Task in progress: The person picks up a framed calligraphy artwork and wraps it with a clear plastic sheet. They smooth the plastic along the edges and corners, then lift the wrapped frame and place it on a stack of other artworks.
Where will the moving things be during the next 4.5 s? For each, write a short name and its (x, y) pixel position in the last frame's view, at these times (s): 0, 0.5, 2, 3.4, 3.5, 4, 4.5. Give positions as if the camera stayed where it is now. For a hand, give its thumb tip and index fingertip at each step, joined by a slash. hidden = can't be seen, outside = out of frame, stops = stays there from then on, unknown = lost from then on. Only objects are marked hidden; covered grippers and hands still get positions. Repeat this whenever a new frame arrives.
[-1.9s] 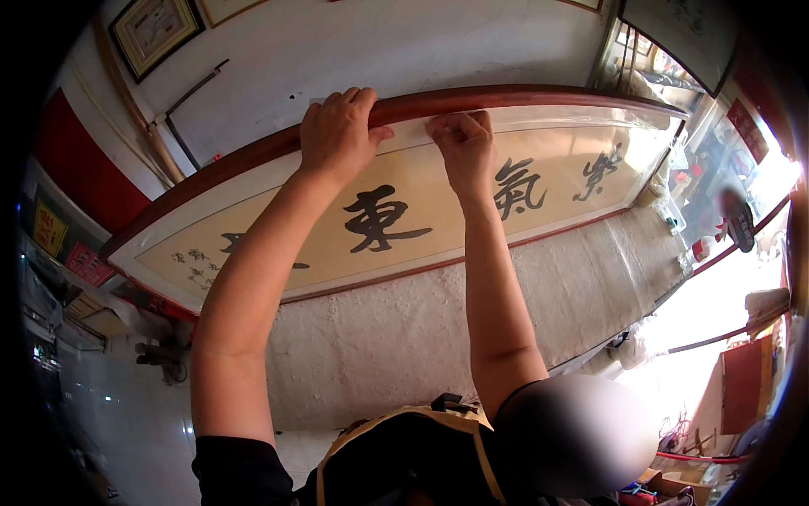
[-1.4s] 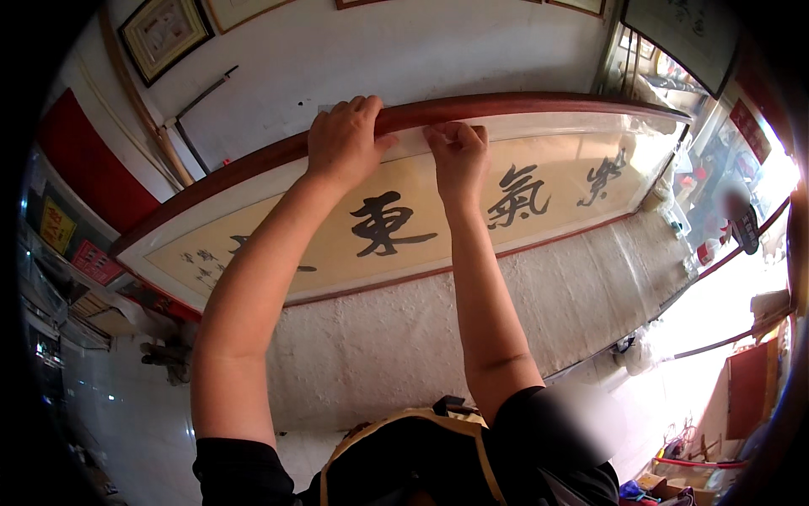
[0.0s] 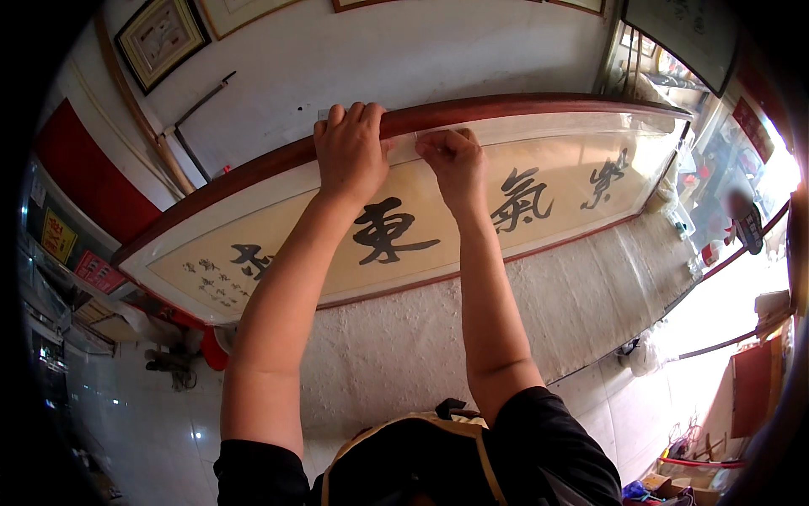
left hand: (386, 140)/(381, 121) (386, 141)/(381, 121) (363, 149)/(358, 121) (313, 170)/(296, 144) stops
right hand: (421, 146)/(425, 141) (418, 147)/(422, 143) (404, 148)/(403, 144) (376, 162)/(381, 153) (374, 162)/(380, 152) (367, 169)/(370, 161) (358, 154)/(367, 158)

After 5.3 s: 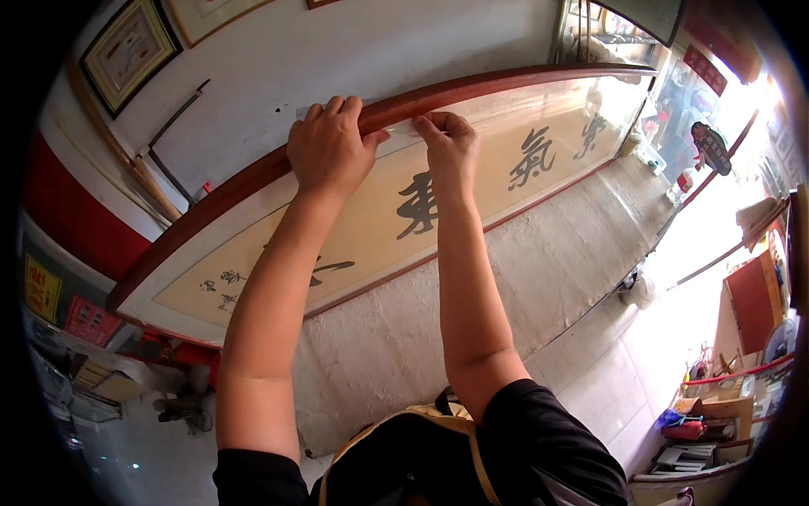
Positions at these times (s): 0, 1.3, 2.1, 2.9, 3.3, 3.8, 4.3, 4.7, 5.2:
red wooden framed calligraphy: (461, 186) (467, 183) (469, 183) (461, 181) (459, 182) (458, 180) (456, 184) (447, 187) (406, 215)
clear plastic sheet: (461, 177) (471, 173) (468, 173) (458, 171) (454, 172) (456, 169) (451, 175) (441, 178) (401, 203)
left hand: (379, 134)/(352, 119) (371, 137)/(351, 114) (353, 142)/(337, 113) (323, 161)/(309, 131) (285, 175)/(270, 152) (262, 191)/(244, 162) (245, 203)/(220, 183) (237, 216)/(216, 182) (191, 239)/(172, 220)
right hand: (417, 118)/(421, 123) (410, 121)/(414, 123) (392, 138)/(400, 128) (353, 154)/(356, 146) (344, 164)/(344, 154) (323, 173)/(324, 166) (296, 199)/(295, 188) (276, 210)/(270, 196) (260, 214)/(255, 196)

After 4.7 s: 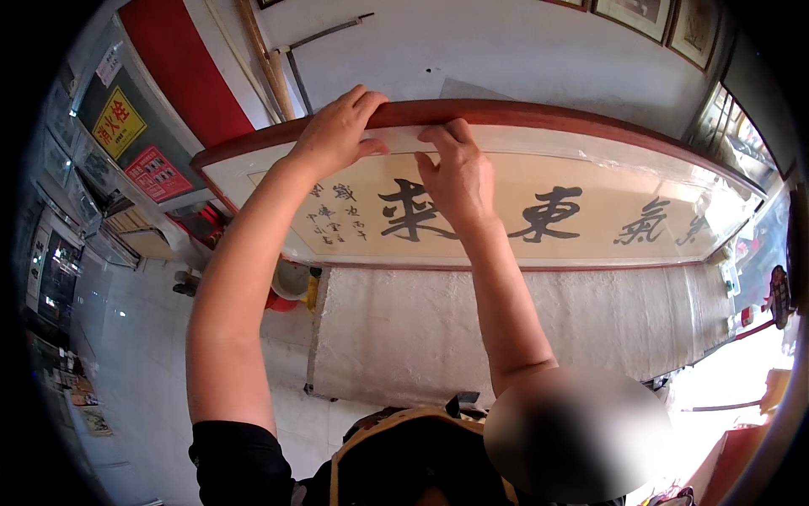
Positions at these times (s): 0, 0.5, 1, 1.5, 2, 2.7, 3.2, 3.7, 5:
red wooden framed calligraphy: (584, 213) (551, 218) (534, 216) (538, 210) (537, 211) (514, 210) (510, 211) (489, 221) (451, 216)
clear plastic sheet: (584, 202) (552, 206) (538, 204) (545, 199) (539, 201) (517, 197) (511, 198) (489, 209) (465, 208)
left hand: (379, 142)/(375, 102) (317, 141)/(307, 115) (320, 141)/(307, 117) (354, 146)/(332, 111) (379, 137)/(357, 113) (307, 155)/(292, 118) (311, 153)/(295, 120) (243, 137)/(252, 122) (227, 171)/(220, 173)
right hand: (425, 155)/(425, 140) (406, 151)/(411, 132) (395, 143)/(402, 129) (399, 136)/(409, 133) (384, 139)/(393, 133) (354, 147)/(357, 140) (350, 156)/(348, 146) (329, 160)/(327, 158) (346, 116)/(370, 103)

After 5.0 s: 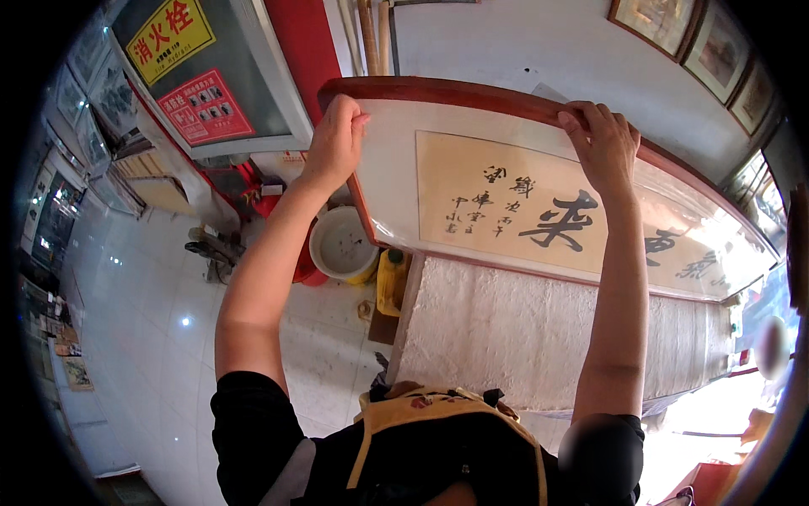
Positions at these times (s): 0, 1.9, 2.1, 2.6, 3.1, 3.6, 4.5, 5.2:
red wooden framed calligraphy: (664, 253) (621, 248) (621, 246) (619, 245) (619, 247) (619, 238) (580, 254) (567, 252)
clear plastic sheet: (664, 247) (625, 251) (625, 250) (620, 247) (623, 247) (613, 234) (574, 240) (561, 238)
left hand: (365, 118)/(356, 117) (383, 243)/(373, 239) (393, 236)/(386, 239) (388, 229)/(379, 229) (387, 231)/(381, 233) (386, 202)/(362, 173) (402, 202)/(373, 185) (399, 183)/(376, 181)
right hand: (561, 116)/(575, 111) (576, 116)/(587, 108) (575, 116)/(585, 109) (573, 116)/(583, 105) (573, 117)/(583, 108) (451, 163)/(447, 116) (376, 169)/(372, 159) (368, 165)/(370, 163)

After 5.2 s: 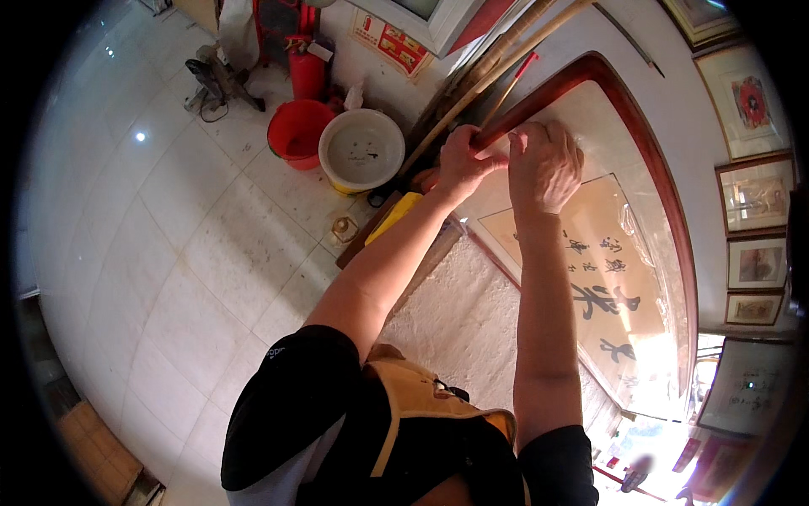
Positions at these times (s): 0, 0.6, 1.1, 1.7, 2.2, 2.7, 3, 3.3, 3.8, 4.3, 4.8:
left hand: (509, 163)/(483, 140) (496, 171)/(478, 138) (494, 179)/(471, 151) (496, 178)/(472, 149) (495, 177)/(473, 150) (488, 178)/(472, 147) (490, 160)/(478, 141) (487, 159)/(479, 142) (487, 165)/(480, 142) (502, 146)/(504, 113) (490, 134)/(496, 102)
right hand: (521, 137)/(524, 137) (517, 145)/(521, 143) (516, 146)/(518, 142) (515, 158)/(516, 157) (508, 158)/(509, 157) (497, 159)/(501, 150) (493, 156)/(499, 151) (494, 158)/(500, 157) (500, 163)/(502, 160) (495, 167)/(496, 161) (448, 215)/(443, 214)

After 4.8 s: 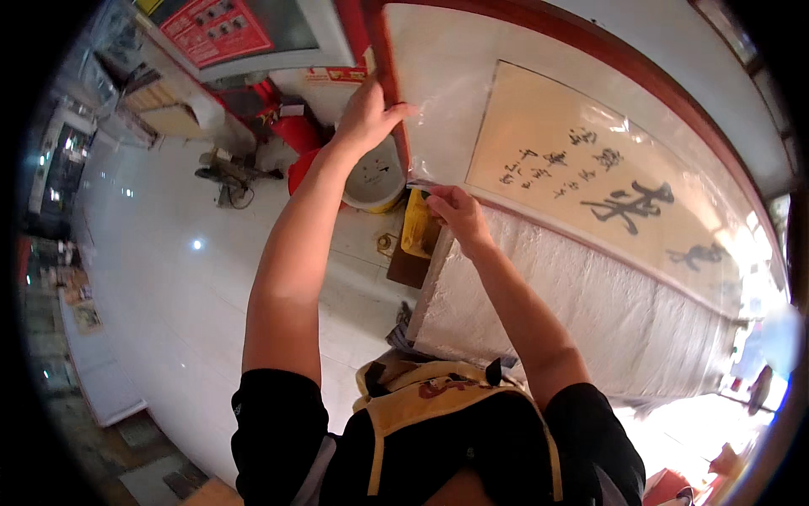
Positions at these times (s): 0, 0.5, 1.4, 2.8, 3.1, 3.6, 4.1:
red wooden framed calligraphy: (689, 256) (682, 250) (684, 248) (690, 253) (691, 254) (688, 254) (671, 247)
clear plastic sheet: (676, 247) (675, 243) (673, 242) (678, 245) (679, 245) (675, 245) (659, 238)
left hand: (413, 106)/(399, 76) (427, 111)/(417, 75) (426, 113)/(416, 72) (421, 113)/(404, 76) (422, 111)/(406, 75) (421, 115)/(410, 78) (430, 106)/(428, 74)
right hand: (432, 195)/(431, 196) (438, 164)/(430, 165) (423, 154)/(422, 162) (422, 151)/(423, 156) (425, 152)/(424, 154) (403, 147)/(412, 149) (446, 127)/(437, 113)

